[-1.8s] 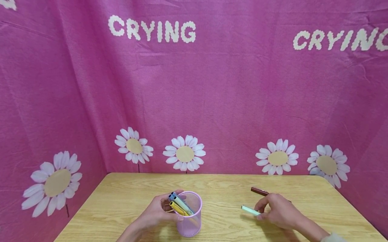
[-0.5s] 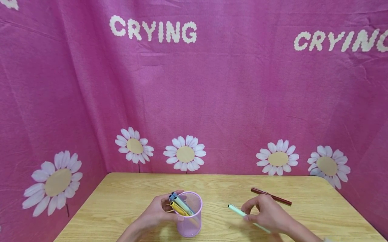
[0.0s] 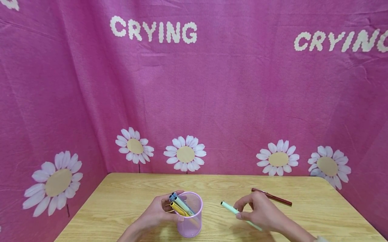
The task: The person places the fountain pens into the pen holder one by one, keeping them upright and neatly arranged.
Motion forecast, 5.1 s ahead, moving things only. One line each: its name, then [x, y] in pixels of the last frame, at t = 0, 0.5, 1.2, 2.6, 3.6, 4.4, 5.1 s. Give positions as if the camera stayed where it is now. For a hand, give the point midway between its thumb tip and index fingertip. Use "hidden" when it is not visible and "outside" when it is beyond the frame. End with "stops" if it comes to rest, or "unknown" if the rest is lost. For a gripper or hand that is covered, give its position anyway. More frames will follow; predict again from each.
mint green fountain pen: [241, 215] [231, 212] [218, 203] [196, 183] [193, 189] [193, 195] [190, 201]
right hand: [236, 210] [226, 206] [215, 197] [197, 176] [194, 180] [193, 187] [195, 191]

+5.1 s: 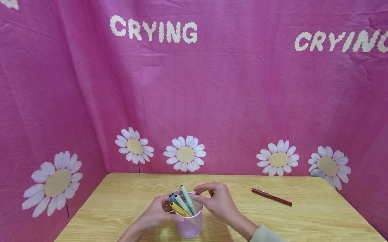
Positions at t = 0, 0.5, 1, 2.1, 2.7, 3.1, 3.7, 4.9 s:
dark red fountain pen: [272, 197] [272, 197] [272, 197] [272, 197] [271, 196] [271, 197] [270, 200] [267, 210]
right hand: [195, 191] [211, 192] [231, 197] [260, 195] [264, 191] [263, 192] [263, 195] [261, 207]

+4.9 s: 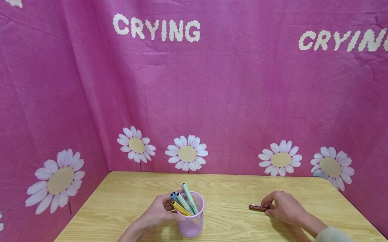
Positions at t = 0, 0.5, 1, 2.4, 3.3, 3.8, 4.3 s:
dark red fountain pen: [269, 210] [269, 211] [268, 211] [250, 213] [237, 211] [231, 209] [223, 206]
right hand: [263, 207] [262, 207] [261, 208] [244, 208] [232, 205] [226, 202] [220, 199]

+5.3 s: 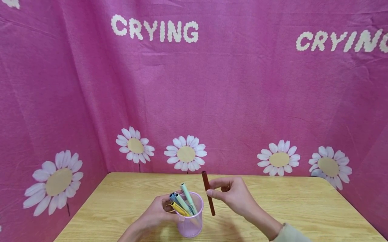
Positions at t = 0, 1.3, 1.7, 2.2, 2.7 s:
dark red fountain pen: [209, 194] [195, 191] [194, 195] [193, 198] [190, 206]
right hand: [209, 186] [196, 183] [194, 186] [195, 190] [197, 193]

